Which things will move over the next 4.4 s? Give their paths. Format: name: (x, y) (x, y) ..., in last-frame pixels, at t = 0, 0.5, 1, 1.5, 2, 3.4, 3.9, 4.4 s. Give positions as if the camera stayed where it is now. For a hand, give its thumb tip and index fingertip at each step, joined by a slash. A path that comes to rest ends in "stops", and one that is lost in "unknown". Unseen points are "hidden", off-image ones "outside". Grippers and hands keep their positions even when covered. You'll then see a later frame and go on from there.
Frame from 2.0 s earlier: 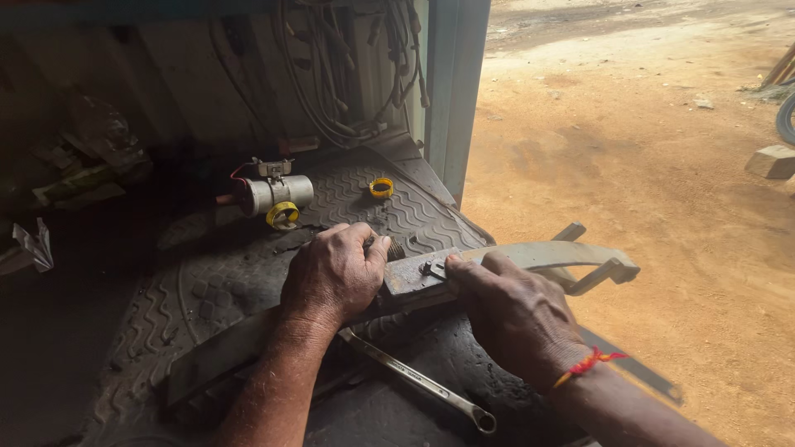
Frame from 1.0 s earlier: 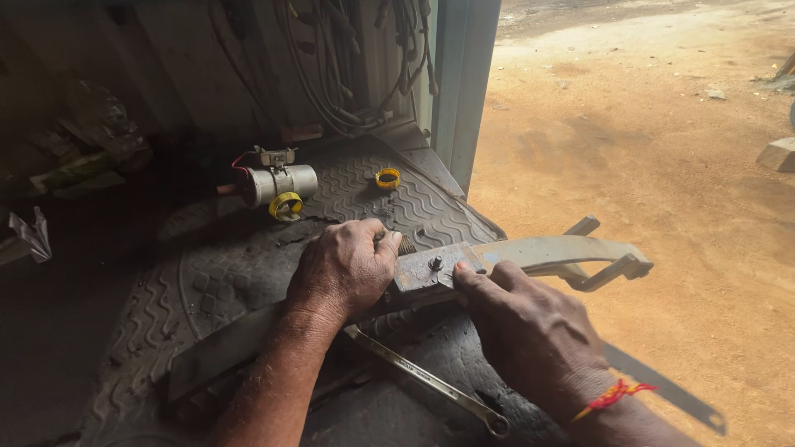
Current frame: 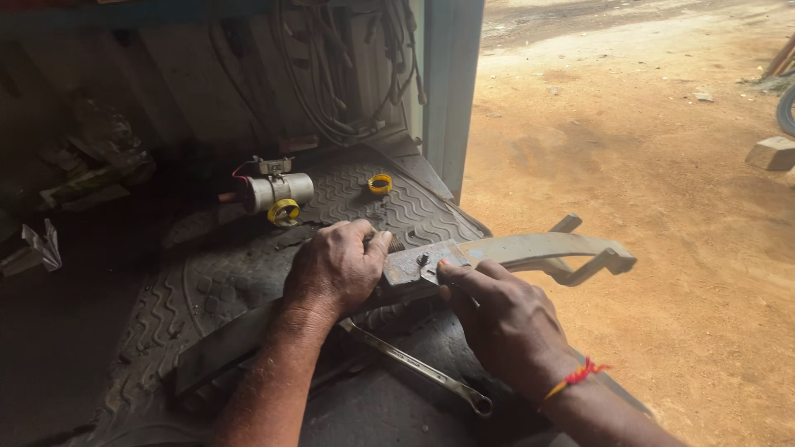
hacksaw blade: (547, 345) (564, 327) (597, 302) (594, 264) (579, 260) (595, 332) (591, 331) (587, 327)
dirty strip of emery cloth: (376, 240) (392, 243) (391, 241) (376, 228) (375, 233) (381, 234) (399, 255) (400, 257)
left hand: (388, 234)/(372, 241) (386, 235)/(370, 241) (381, 233)/(369, 251) (364, 212)/(360, 227) (363, 219)/(360, 233) (369, 219)/(364, 231) (432, 289)/(403, 247) (429, 296)/(404, 242)
right hand: (446, 290)/(438, 269) (433, 285)/(422, 267) (447, 292)/(442, 286) (446, 265)/(445, 278) (445, 257)/(449, 275) (486, 291)/(484, 266) (477, 270)/(476, 270) (469, 266)/(475, 270)

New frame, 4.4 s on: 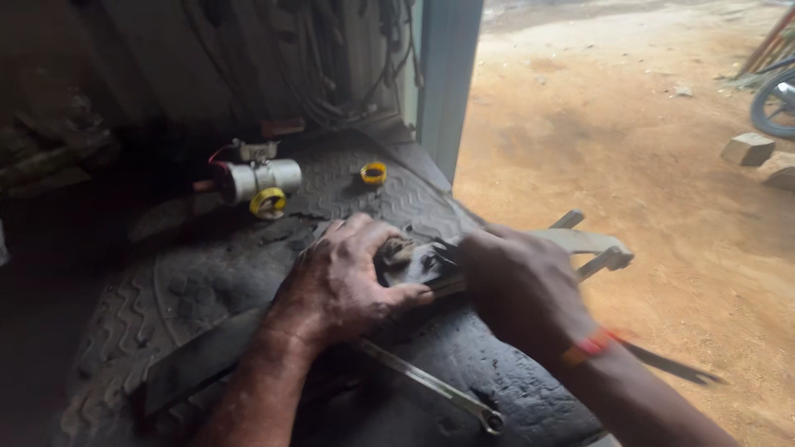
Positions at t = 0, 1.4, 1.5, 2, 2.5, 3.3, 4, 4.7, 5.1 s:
hacksaw blade: (596, 332) (577, 289) (420, 237) (583, 309) (584, 289) (560, 266) (562, 276) (565, 265) (567, 260)
right hand: (470, 264)/(476, 269) (433, 245)/(443, 243) (437, 257)/(444, 256) (479, 261)/(479, 264) (474, 257)/(460, 260) (466, 244)/(453, 245) (448, 250)/(460, 245) (465, 219)/(468, 194) (471, 256)/(454, 233)

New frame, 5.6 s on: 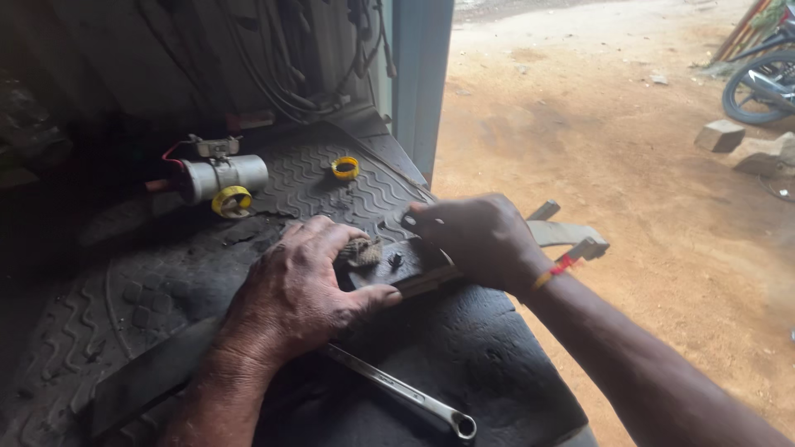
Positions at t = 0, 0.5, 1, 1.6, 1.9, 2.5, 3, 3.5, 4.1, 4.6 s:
hacksaw blade: (412, 222) (408, 229) (425, 240) (405, 227) (402, 224) (415, 251) (405, 232) (411, 259) (434, 257) (567, 367)
right hand: (424, 235)/(417, 218) (420, 243)/(410, 224) (438, 241)/(424, 228) (416, 237)/(412, 223) (412, 230)/(408, 221) (423, 255)/(413, 249) (407, 232)/(402, 233) (427, 262)/(408, 252) (447, 268)/(433, 254) (470, 328)/(465, 284)

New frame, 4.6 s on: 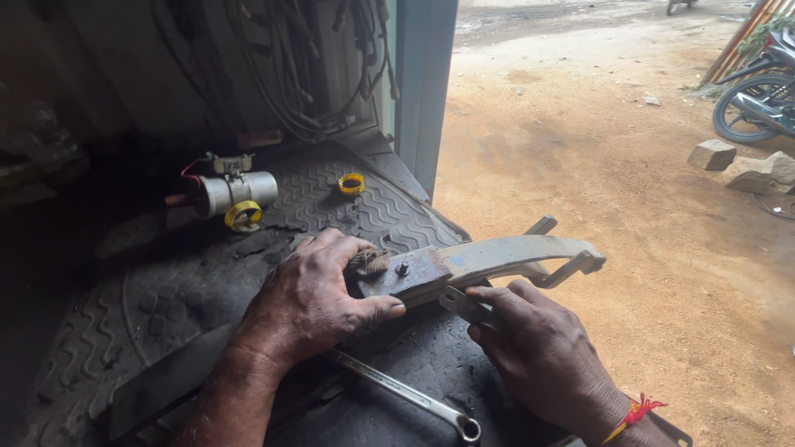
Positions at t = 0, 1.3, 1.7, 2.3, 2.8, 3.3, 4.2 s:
hacksaw blade: (565, 370) (494, 282) (492, 293) (412, 396) (583, 304) (559, 332) (430, 276)
dirty strip of emery cloth: (369, 262) (390, 360) (343, 392) (377, 436) (385, 409) (301, 351) (331, 324)
left hand: (406, 313)/(373, 256) (375, 375)/(379, 351) (323, 391)/(324, 370) (398, 412)/(368, 397) (497, 435)/(489, 442) (337, 257)/(320, 252) (338, 261)/(328, 257)
right hand: (473, 334)/(467, 292) (497, 300)/(499, 271) (506, 315)/(497, 289) (442, 402)/(443, 374) (574, 243)/(559, 223) (520, 270)/(494, 253) (467, 293)/(420, 249)

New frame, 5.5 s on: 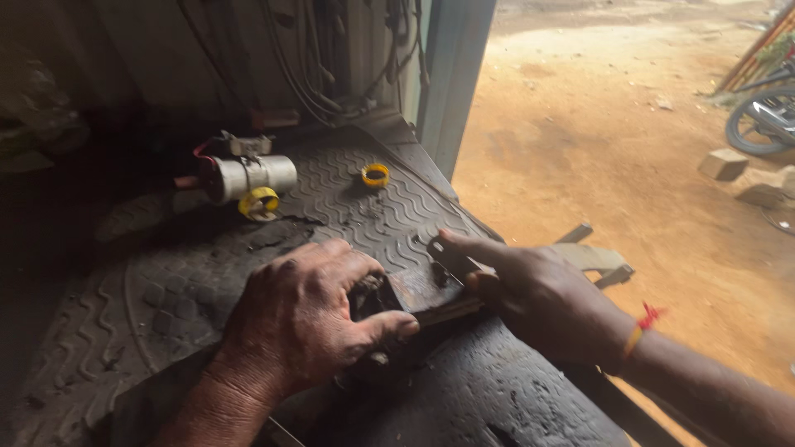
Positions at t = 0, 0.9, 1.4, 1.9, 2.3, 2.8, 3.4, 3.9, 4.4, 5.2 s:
hacksaw blade: (565, 360) (572, 397) (579, 377) (573, 353) (566, 335) (583, 329) (596, 320) (569, 294) (574, 312) (572, 334)
dirty strip of emery cloth: (370, 302) (367, 300) (367, 293) (360, 296) (353, 294) (367, 303) (362, 295) stops
right hand: (471, 283)/(439, 229) (482, 294)/(447, 248) (475, 275)/(449, 231) (471, 255)/(446, 213) (463, 245)/(441, 206) (513, 280)/(479, 251) (502, 273)/(473, 251) (485, 252)/(456, 234) (497, 274)/(470, 249) (497, 277)/(467, 257)

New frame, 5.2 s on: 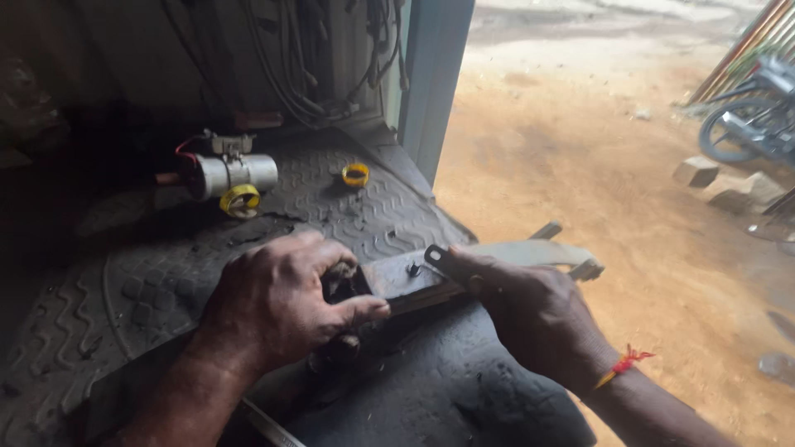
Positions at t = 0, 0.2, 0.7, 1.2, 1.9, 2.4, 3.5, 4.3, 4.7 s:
hacksaw blade: (534, 317) (532, 299) (518, 302) (434, 256) (436, 264) (478, 264) (597, 366) (573, 323) (576, 256)
right hand: (467, 265)/(440, 246) (447, 270)/(435, 245) (443, 257)/(419, 240) (471, 281)/(442, 250) (466, 287)/(442, 259) (494, 304)/(482, 252) (492, 299)/(468, 263) (456, 284)/(425, 249) (468, 265)/(429, 241)

